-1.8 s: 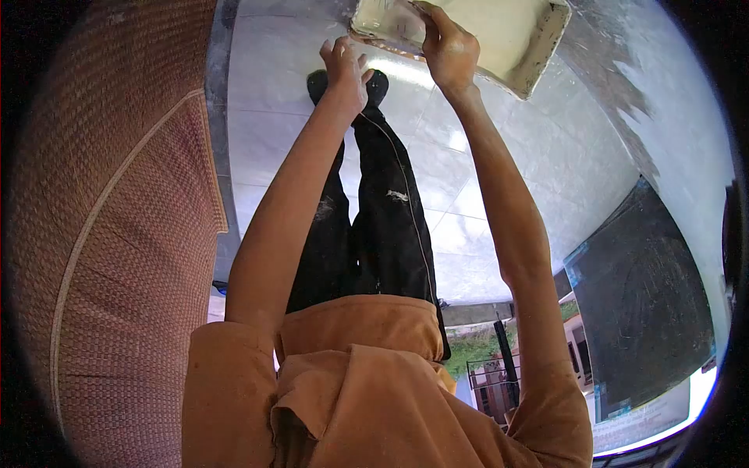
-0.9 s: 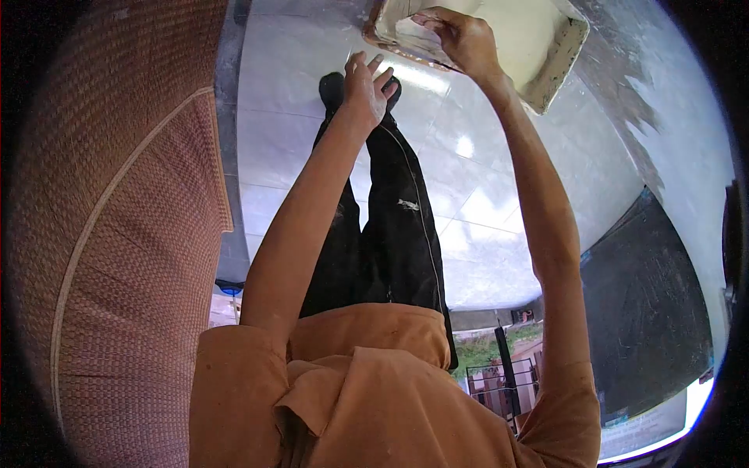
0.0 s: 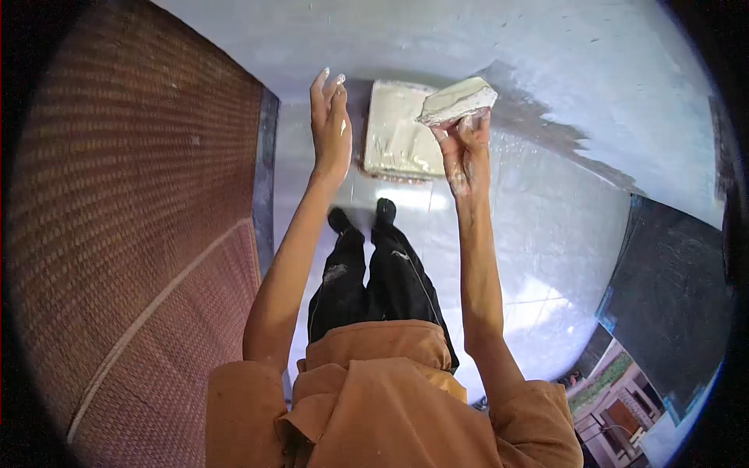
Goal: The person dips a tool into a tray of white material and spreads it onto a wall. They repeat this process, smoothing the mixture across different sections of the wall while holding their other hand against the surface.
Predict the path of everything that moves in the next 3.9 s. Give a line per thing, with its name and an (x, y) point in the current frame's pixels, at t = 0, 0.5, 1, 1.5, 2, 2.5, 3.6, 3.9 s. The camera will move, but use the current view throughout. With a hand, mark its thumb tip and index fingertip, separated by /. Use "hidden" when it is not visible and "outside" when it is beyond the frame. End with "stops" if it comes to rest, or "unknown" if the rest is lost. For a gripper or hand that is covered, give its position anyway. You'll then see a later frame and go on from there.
red plaster-coated scraper: (459, 103) outside hidden hidden outside hidden hidden hidden
right hand: (462, 121)/(474, 97) (555, 7)/outside unknown

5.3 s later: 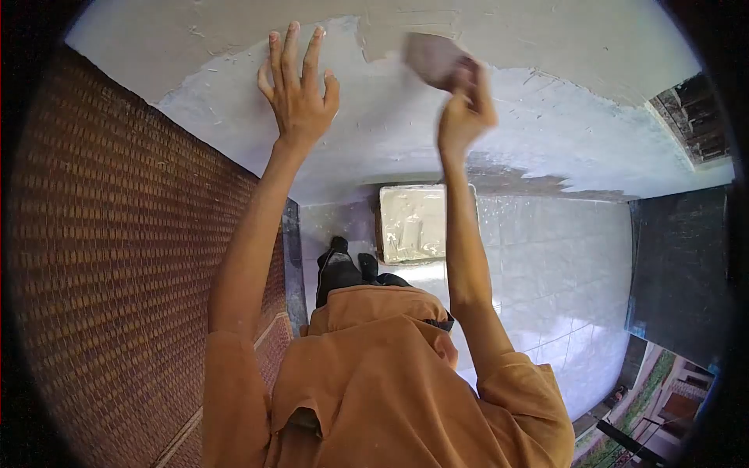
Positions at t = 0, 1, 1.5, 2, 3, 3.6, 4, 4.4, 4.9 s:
red plaster-coated scraper: (438, 61) (459, 40) (400, 30) (457, 37) (504, 56) (386, 32) (384, 43) (384, 54) (442, 56)
right hand: (461, 76)/(471, 63) (486, 59)/(496, 47) (438, 39)/(450, 26) (483, 45)/(495, 36) (526, 79)/(535, 66) (419, 38)/(426, 22) (414, 48)/(425, 33) (411, 64)/(419, 47) (462, 68)/(475, 53)

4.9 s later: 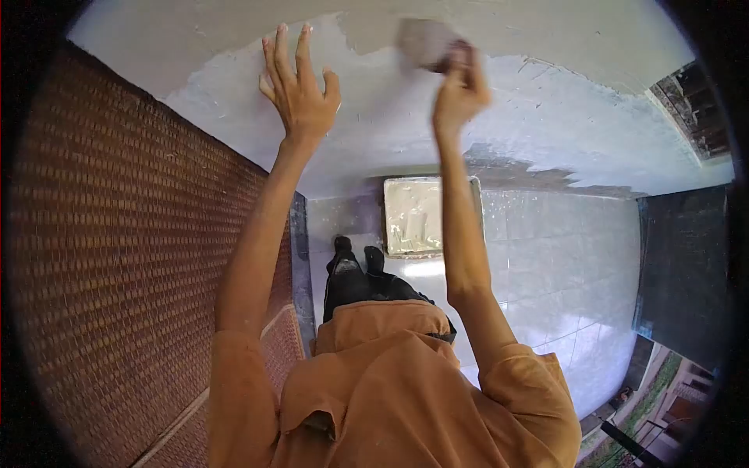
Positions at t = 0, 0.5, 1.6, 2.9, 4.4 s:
red plaster-coated scraper: (432, 46) (449, 166) (409, 250) (429, 235) (331, 47)
left hand: (327, 70)/(310, 27) (350, 175)/(320, 151) (385, 258)/(393, 254) (388, 255)/(381, 249) (272, 61)/(252, 44)
right hand: (453, 56)/(464, 41) (468, 169)/(472, 157) (421, 244)/(415, 239) (439, 231)/(434, 225) (325, 81)/(309, 67)

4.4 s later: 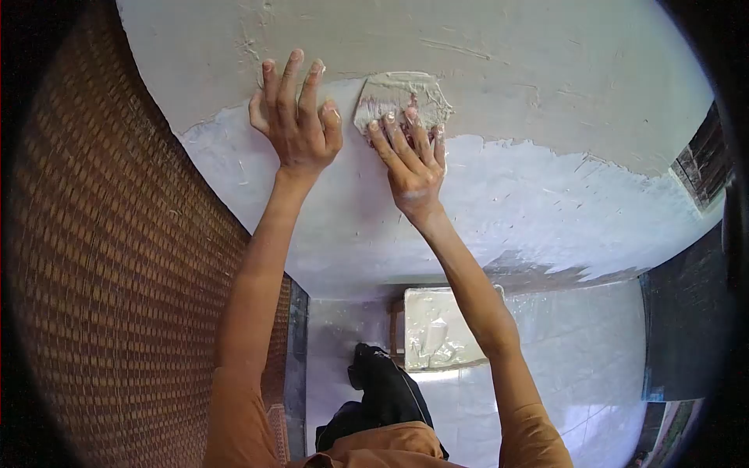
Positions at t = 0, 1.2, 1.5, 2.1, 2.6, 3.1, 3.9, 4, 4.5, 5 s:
red plaster-coated scraper: (403, 105) (497, 104) (465, 87) (413, 115) (504, 141) (496, 116) (531, 117) (419, 114) (412, 121) (568, 219)
right hand: (385, 150)/(371, 125) (524, 117)/(543, 97) (495, 98)/(519, 74) (441, 127)/(463, 99) (523, 154)/(536, 139) (524, 133)/(541, 114) (561, 140)/(576, 127) (461, 122)/(478, 96) (444, 130)/(457, 105) (588, 233)/(601, 216)

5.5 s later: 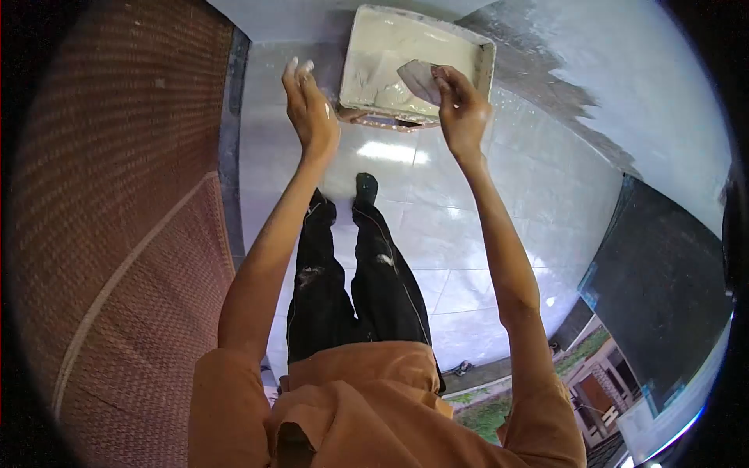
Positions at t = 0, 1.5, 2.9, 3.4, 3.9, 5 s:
red plaster-coated scraper: (423, 82) (457, 79) hidden hidden hidden hidden
left hand: (312, 75)/(301, 58) (322, 71)/(327, 69) unknown
right hand: (443, 82)/(444, 68) (479, 76)/(467, 62) unknown

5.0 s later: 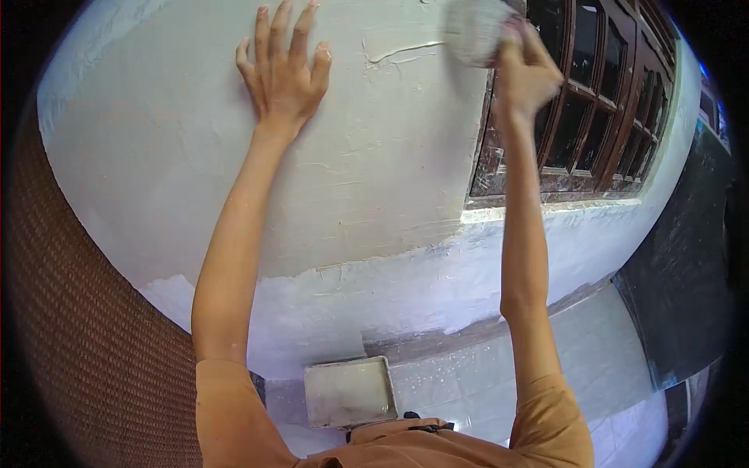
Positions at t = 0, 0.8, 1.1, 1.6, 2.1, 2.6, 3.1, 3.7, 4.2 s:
red plaster-coated scraper: (482, 32) (483, 58) (403, 57) (481, 66) (513, 72) (457, 49) (402, 38) (518, 63) (536, 77)
left hand: (317, 52)/(301, 8) (316, 52)/(303, 6) (310, 53)/(298, 7) (310, 51)/(296, 9) (323, 47)/(319, 5) (319, 46)/(318, 6) (318, 47)/(306, 3) (323, 46)/(310, 2) (307, 56)/(288, 11)
right hand: (510, 31)/(520, 19) (512, 58)/(519, 47) (440, 52)/(451, 35) (508, 68)/(517, 58) (533, 75)/(542, 63) (491, 55)/(500, 39) (441, 29)/(452, 14) (542, 66)/(548, 57) (559, 87)/(565, 77)

